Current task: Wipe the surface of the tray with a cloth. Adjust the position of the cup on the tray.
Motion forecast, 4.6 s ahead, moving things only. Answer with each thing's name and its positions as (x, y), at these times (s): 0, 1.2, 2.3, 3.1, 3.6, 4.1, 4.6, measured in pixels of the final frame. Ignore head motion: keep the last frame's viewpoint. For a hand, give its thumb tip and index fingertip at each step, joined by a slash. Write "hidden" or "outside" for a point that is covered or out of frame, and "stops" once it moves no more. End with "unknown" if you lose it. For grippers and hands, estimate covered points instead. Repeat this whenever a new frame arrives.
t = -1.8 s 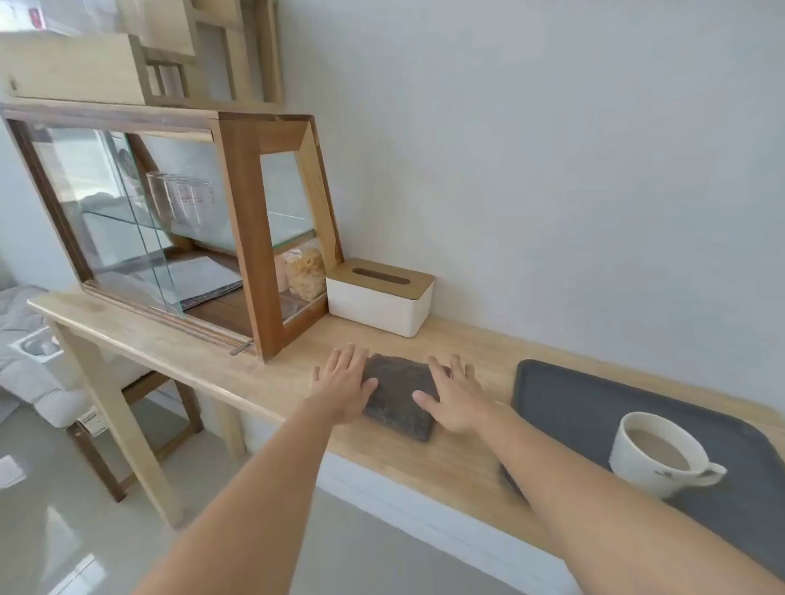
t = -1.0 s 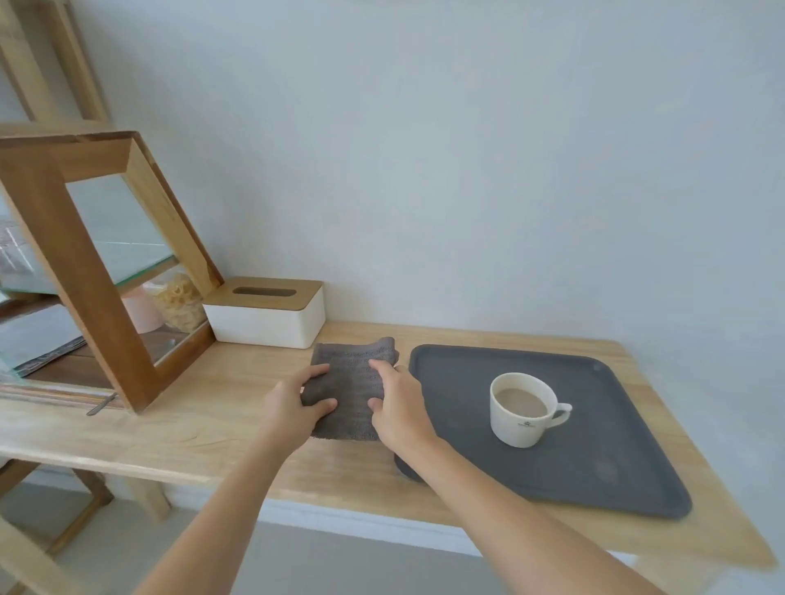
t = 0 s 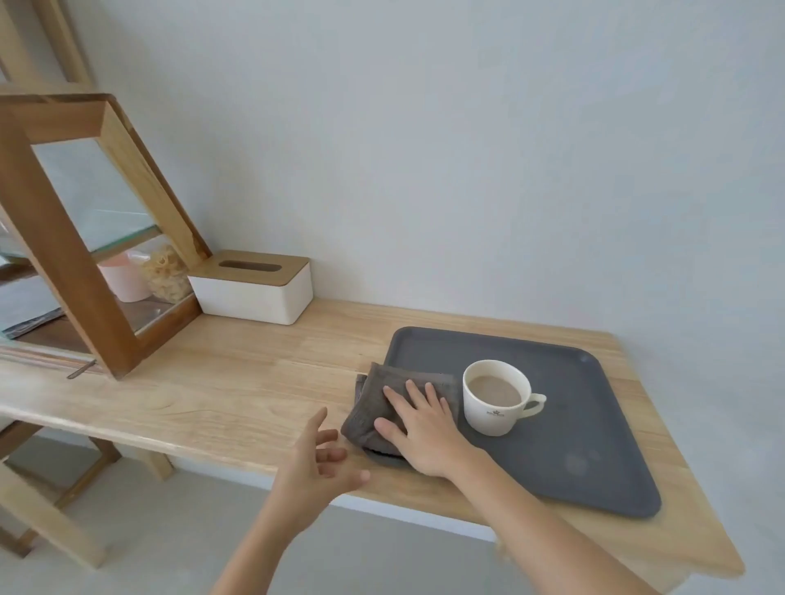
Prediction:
gray folded cloth: (399, 409) (410, 366) (412, 355) (414, 422) (424, 426) (419, 425) (415, 421)
left hand: (377, 480)/(328, 411) (371, 449)/(362, 447) (365, 446)/(362, 443) (347, 436)/(362, 443) (396, 409)/(373, 446) (393, 438)/(370, 423) (501, 427)/(491, 372)
right hand: (380, 416)/(387, 384) (396, 368)/(411, 347) (398, 358)/(412, 339) (393, 466)/(403, 417) (475, 432)/(548, 374) (482, 430)/(516, 374) (516, 425)/(522, 380)

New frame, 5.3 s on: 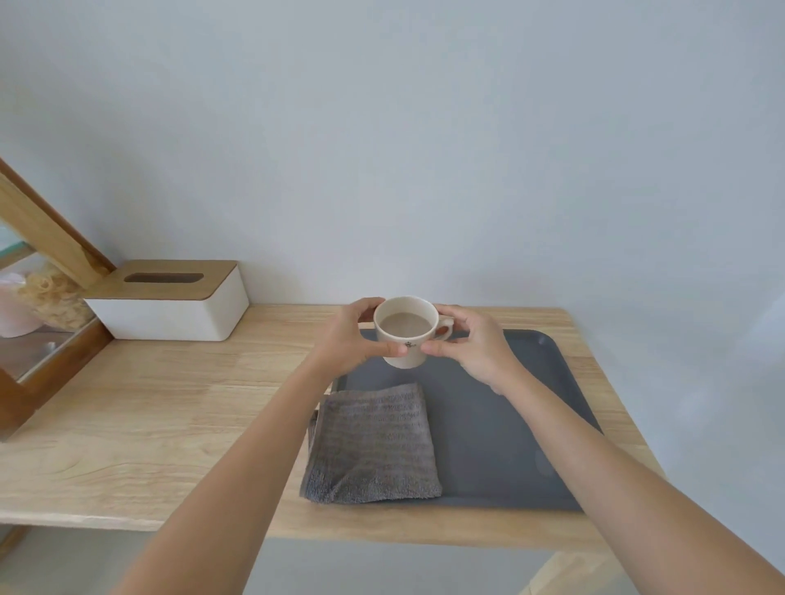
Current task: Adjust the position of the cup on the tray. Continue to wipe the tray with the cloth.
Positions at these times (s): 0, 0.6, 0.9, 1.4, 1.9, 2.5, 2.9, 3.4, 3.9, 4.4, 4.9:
gray folded cloth: (372, 445) (372, 445) (372, 445) (445, 436) (461, 362) (477, 393) (534, 400) (535, 411) (527, 419) (503, 416) (463, 412)
white cup of coffee: (406, 331) (375, 343) stops
left hand: (411, 353)/(391, 308) (377, 362)/(364, 322) (363, 350)/(341, 315) (348, 432)/(334, 413) (328, 447)/(329, 408) stops
right hand: (422, 349)/(423, 311) (386, 358)/(390, 322) (373, 368)/(394, 325) (409, 453)/(405, 412) (420, 378)/(429, 347) (421, 429)/(438, 371) (500, 412)/(504, 385) (502, 428)/(502, 395) (500, 441)/(493, 402) (472, 427)/(467, 399) (420, 440)/(425, 397)

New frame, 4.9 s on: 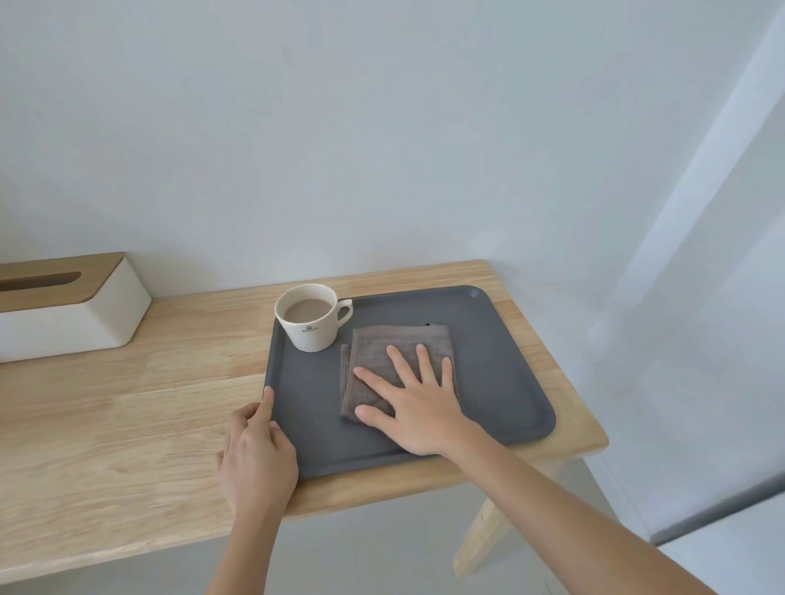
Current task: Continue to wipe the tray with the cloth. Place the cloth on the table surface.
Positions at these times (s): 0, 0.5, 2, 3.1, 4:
gray folded cloth: (397, 372) (428, 345) (157, 417) (148, 453) (148, 453)
white cup of coffee: (308, 318) (308, 318) (308, 318) (314, 319) (396, 345)
left hand: (266, 429)/(264, 390) (266, 428)/(264, 389) (88, 464)/(46, 431) (315, 348)/(300, 313) (397, 376)/(376, 335)
right hand: (359, 407)/(360, 365) (402, 359)/(390, 342) (181, 415)/(189, 390) (341, 331)/(343, 315) (423, 362)/(425, 347)

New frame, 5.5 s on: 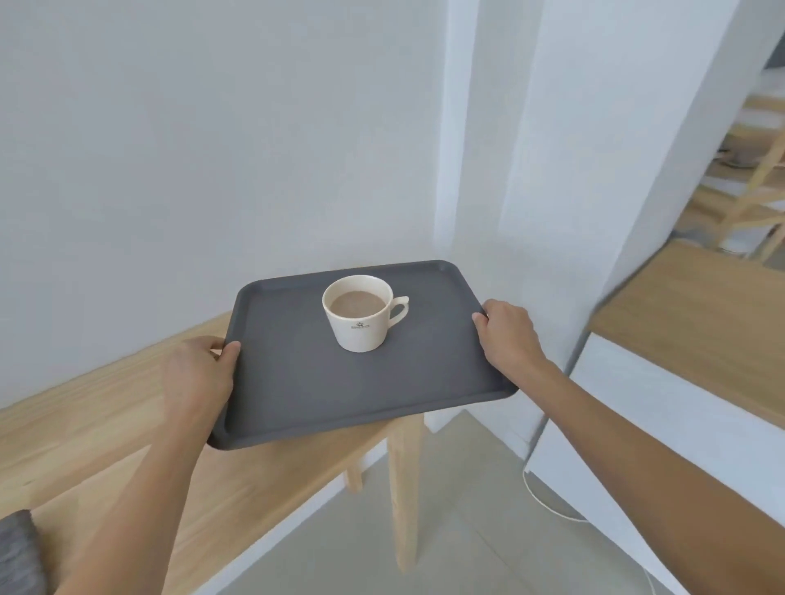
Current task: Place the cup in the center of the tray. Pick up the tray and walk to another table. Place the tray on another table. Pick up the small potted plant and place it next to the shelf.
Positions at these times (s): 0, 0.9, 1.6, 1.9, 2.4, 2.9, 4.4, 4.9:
dark gray tray: (361, 350) (723, 358) outside outside outside outside outside outside
left hand: (232, 340)/(230, 346) (612, 295)/(603, 301) (757, 303)/(744, 314) (781, 317)/(767, 322) outside outside/(782, 334) outside outside
right hand: (483, 310)/(490, 328) outside outside outside outside outside outside outside

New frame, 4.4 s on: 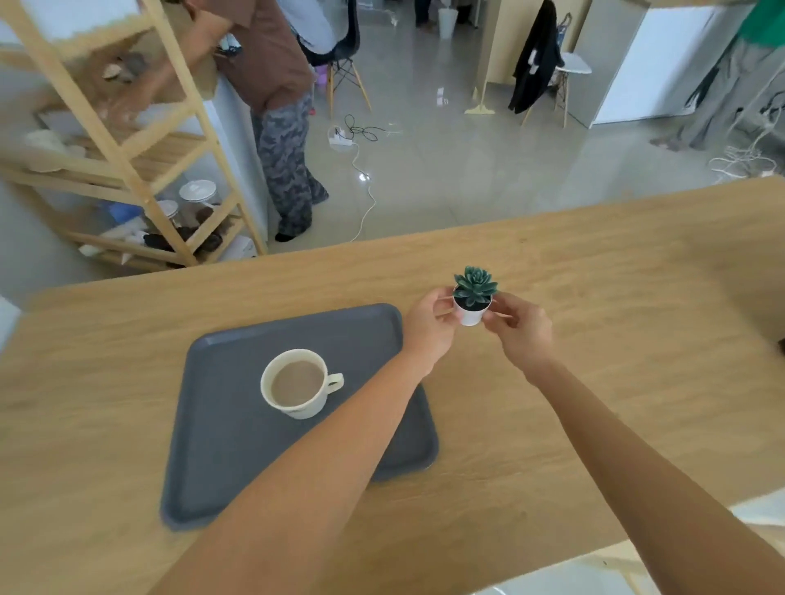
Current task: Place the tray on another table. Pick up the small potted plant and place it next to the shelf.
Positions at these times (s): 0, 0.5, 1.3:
small succulent in white pot: (472, 297) (187, 267) (50, 301)
left hand: (460, 311)/(459, 292) (177, 292)/(172, 275) (47, 313)/(46, 308)
right hand: (489, 317)/(479, 294) (211, 281)/(203, 263) (73, 321)/(74, 300)

